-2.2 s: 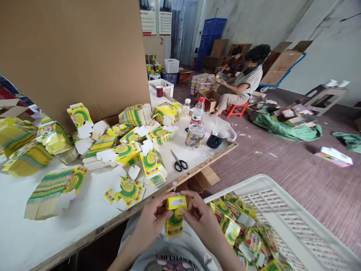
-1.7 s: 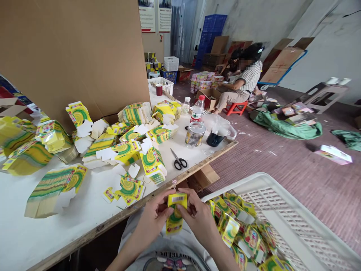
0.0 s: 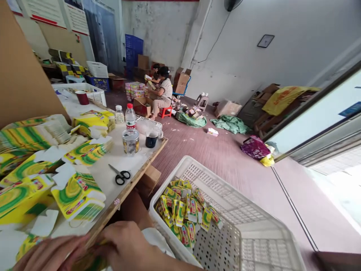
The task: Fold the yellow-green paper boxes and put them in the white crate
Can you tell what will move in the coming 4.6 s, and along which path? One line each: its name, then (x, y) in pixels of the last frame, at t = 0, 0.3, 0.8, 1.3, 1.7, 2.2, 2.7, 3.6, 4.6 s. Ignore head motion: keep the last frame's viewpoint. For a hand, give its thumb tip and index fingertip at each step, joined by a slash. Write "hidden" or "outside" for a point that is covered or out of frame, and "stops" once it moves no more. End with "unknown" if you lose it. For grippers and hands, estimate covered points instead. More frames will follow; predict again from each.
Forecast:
yellow-green paper box: (90, 260) (101, 234) (115, 241) (114, 237) (122, 231) (128, 248) (126, 241) hidden hidden
yellow-green paper box: (29, 244) (29, 244) (29, 244) (29, 244) (29, 244) (29, 244) (29, 244) outside outside
right hand: (97, 251)/(88, 250) (114, 226)/(115, 230) (123, 225)/(117, 211) (121, 226)/(124, 213) (129, 218)/(128, 205) (136, 211)/(130, 209) (131, 225)/(127, 211) (173, 191)/(174, 183) (66, 268)/outside

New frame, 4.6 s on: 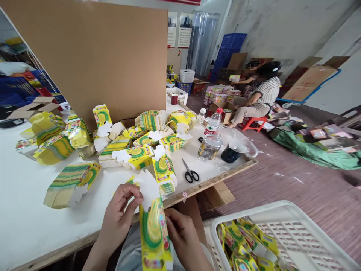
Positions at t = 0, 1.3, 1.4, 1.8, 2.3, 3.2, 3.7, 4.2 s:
yellow-green paper box: (153, 228) (177, 217) (180, 218) (187, 224) (190, 227) (196, 236) hidden hidden
yellow-green paper box: (131, 193) (131, 193) (131, 193) (131, 193) (131, 193) (131, 193) (131, 189) (145, 203)
left hand: (138, 195)/(136, 195) (176, 210)/(183, 203) (178, 211)/(180, 200) (181, 229)/(182, 205) (186, 224)/(187, 206) (192, 232)/(192, 209) (127, 193)/(123, 187) (137, 208)/(142, 204)
right hand: (162, 218)/(156, 219) (183, 213)/(180, 212) (184, 213)/(182, 214) (195, 216)/(189, 212) (200, 219)/(193, 205) (202, 220)/(195, 209) unknown

